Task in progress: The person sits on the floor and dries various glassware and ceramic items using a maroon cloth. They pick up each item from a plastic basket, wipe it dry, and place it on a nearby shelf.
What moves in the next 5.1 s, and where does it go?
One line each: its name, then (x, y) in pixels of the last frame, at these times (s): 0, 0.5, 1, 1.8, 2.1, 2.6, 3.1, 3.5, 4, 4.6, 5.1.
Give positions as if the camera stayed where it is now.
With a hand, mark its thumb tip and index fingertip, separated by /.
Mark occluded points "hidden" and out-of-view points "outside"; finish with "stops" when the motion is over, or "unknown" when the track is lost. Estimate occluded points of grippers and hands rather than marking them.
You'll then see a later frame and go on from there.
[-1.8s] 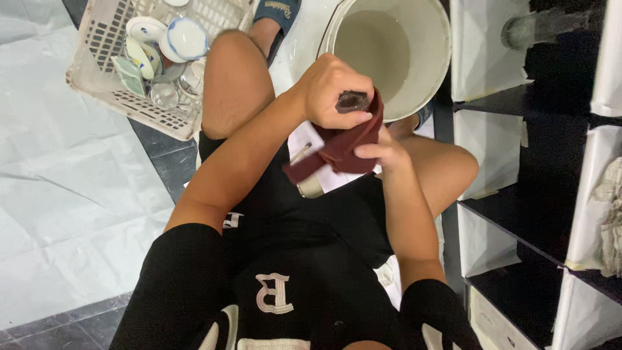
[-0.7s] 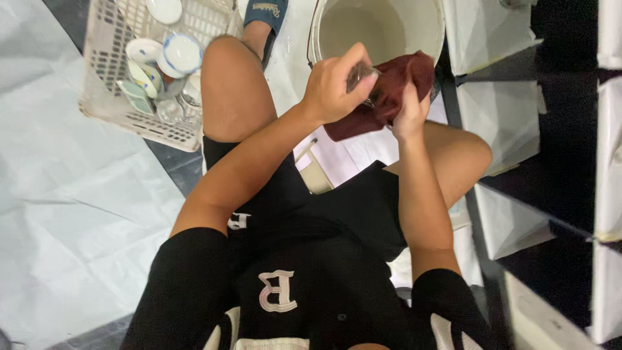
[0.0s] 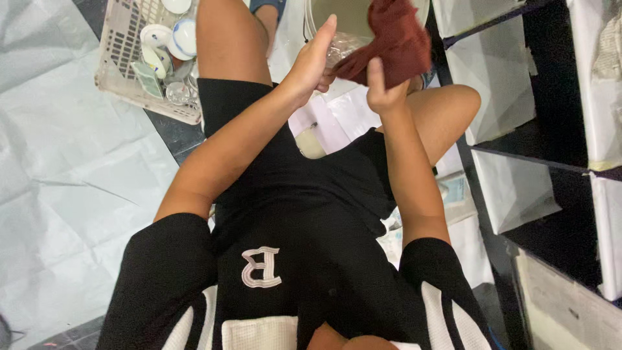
maroon cloth: (394, 47) (390, 40) (354, 58) (337, 48) (333, 75) (366, 41) (359, 68) (366, 40) (366, 74) (356, 32) (344, 67)
tall clear drinking glass: (345, 51) (348, 58) (343, 27) (330, 18) (321, 24) (330, 19) (339, 34) (335, 33) (345, 39) (329, 30) (332, 25)
left hand: (329, 20)/(333, 51) (348, 63)/(350, 23) (355, 21)/(349, 18) (343, 11)/(329, 12) (323, 19)/(323, 17) outside (320, 11)/outside outside/(321, 16) (329, 21)/outside (322, 4)/(327, 15) (309, 20)/outside
right hand: (377, 65)/(376, 54) (404, 25)/(392, 11) (345, 71)/(344, 33) (321, 63)/(332, 24) (354, 61)/(326, 35) (362, 56)/(357, 46) (357, 48)/(349, 41) (347, 40)/(357, 15) (362, 55)/(359, 46) (354, 37)/(358, 19) (347, 44)/(348, 31)

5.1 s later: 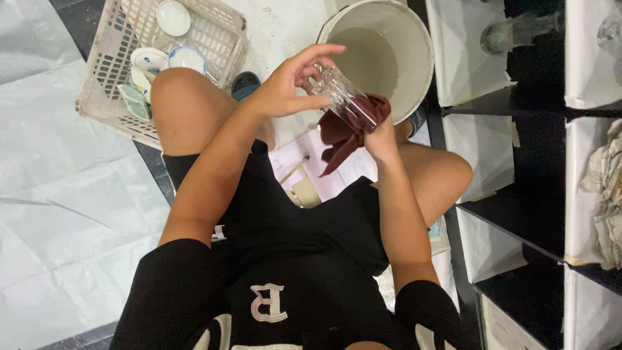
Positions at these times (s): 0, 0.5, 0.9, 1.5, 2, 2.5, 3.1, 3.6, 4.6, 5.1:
maroon cloth: (350, 128) (375, 117) (362, 130) (369, 94) (339, 105) (358, 88) (342, 148) (347, 128) (367, 126) (440, 122)
tall clear drinking glass: (345, 97) (349, 100) (358, 95) (280, 64) (333, 84) (340, 84) (344, 114) (345, 99) (349, 131) (399, 107)
left hand: (328, 103)/(339, 53) (345, 83)/(349, 73) (341, 97)/(360, 63) (255, 29)/(277, 38) (342, 100)/(334, 73) (356, 87)/(338, 74) (357, 125)/(346, 102) (359, 106)/(345, 88) (362, 148)/(358, 110) (419, 91)/(393, 82)
right hand: (355, 109)/(357, 95) (358, 113)/(369, 97) (368, 110)/(359, 104) (388, 94)/(383, 71) (326, 123)/(332, 70) (328, 110)/(350, 78) (342, 156)/(335, 109) (331, 143)/(347, 92) (387, 104)/(361, 90) (430, 130)/(432, 109)

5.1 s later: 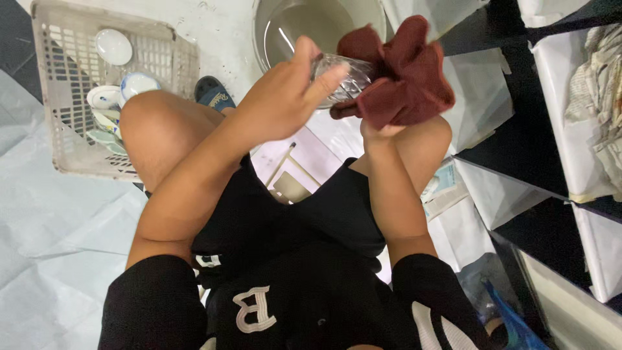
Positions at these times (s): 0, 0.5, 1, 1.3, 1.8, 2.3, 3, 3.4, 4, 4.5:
maroon cloth: (403, 78) (410, 71) (378, 70) (336, 76) (314, 45) (372, 56) (371, 124) (379, 96) (364, 137) (352, 130)
tall clear drinking glass: (344, 81) (357, 63) (333, 80) (286, 80) (269, 63) (337, 83) (365, 152) hidden hidden hidden
left hand: (339, 69)/(316, 62) (360, 74)/(355, 38) (332, 107)/(325, 57) (279, 58)/(270, 79) (271, 85)/(244, 42) (332, 112)/(319, 79) (388, 131)/(366, 125) (401, 70)/(376, 76) (420, 101)/(392, 102) (392, 96)/(372, 97)
right hand: (393, 90)/(392, 65) (410, 79)/(416, 62) (394, 63)/(369, 52) (325, 92)/(329, 66) (335, 36)/(307, 21) (377, 78)/(359, 56) (384, 135)/(352, 93) (349, 118)/(372, 69) (354, 137)/(372, 94) (354, 140)/(345, 99)

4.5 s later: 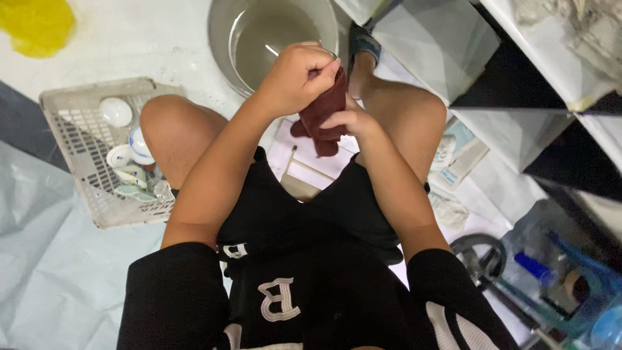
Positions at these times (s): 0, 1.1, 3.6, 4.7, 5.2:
maroon cloth: (326, 115) (289, 112) (368, 56) (188, 174) (194, 176)
left hand: (337, 69)/(320, 76) (267, 69)/(258, 86) unknown
right hand: (330, 123)/(310, 88) (298, 126)/(273, 94) (379, 66)/(368, 52) (184, 179)/(166, 173) (192, 183)/(179, 176)

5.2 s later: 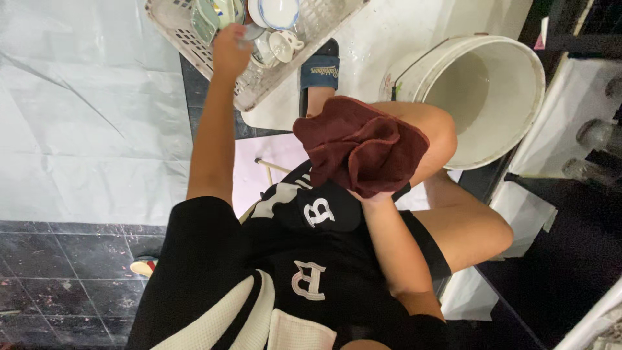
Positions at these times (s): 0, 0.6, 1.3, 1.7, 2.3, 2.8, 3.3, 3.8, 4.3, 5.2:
maroon cloth: (362, 146) (364, 133) (355, 125) (366, 166) (479, 226) (448, 161) (480, 135) (480, 160) (472, 163) (492, 155)
blue and white patterned ceramic bowl: (278, 11) (281, 4) outside (477, 27) (537, 117) (503, 123) (467, 130) (488, 149) (493, 149) (483, 139)
left hand: (251, 33)/(247, 17) (280, 10)/outside outside outside (531, 83)/(538, 87) (452, 131)/(459, 126) (484, 81)/(484, 83) (474, 134)/(478, 133) (483, 137)/(491, 127) (489, 138)/(482, 127)
right hand: (360, 153)/(341, 122) (347, 151)/(334, 120) (341, 146)/(333, 109) (365, 186)/(372, 142) (464, 240)/(481, 203) (433, 180)/(486, 150) (465, 155)/(492, 142) (489, 156)/(499, 142) (468, 166)/(497, 153) (485, 154)/(480, 131)

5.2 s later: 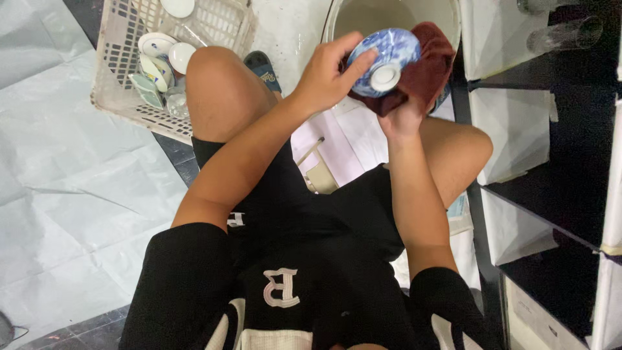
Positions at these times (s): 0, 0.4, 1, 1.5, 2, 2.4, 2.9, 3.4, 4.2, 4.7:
maroon cloth: (423, 73) (390, 86) (352, 107) (380, 86) (456, 83) (343, 87) (358, 77) (337, 67) (347, 62) (489, 57)
blue and white patterned ceramic bowl: (383, 61) (351, 92) (354, 50) (365, 47) (356, 58) (354, 49) (351, 38) (315, 44) (367, 21) (347, 32)
left hand: (373, 56)/(366, 51) (371, 69)/(360, 72) (328, 16)/(339, 29) (358, 60)/(376, 24) (325, 24)/(385, 30) (356, 57)/(383, 55) (336, 22)/(382, 20) (309, 13)/(362, 29) (306, 8)/(362, 15) (309, 3)/(371, 13)
right hand: (414, 76)/(401, 57) (382, 84)/(389, 59) (335, 93)/(355, 73) (359, 97)/(372, 80) (453, 97)/(491, 71) (320, 109)/(366, 37) (341, 97)/(376, 45) (323, 116)/(333, 63) (350, 114)/(344, 74) (491, 42)/outside

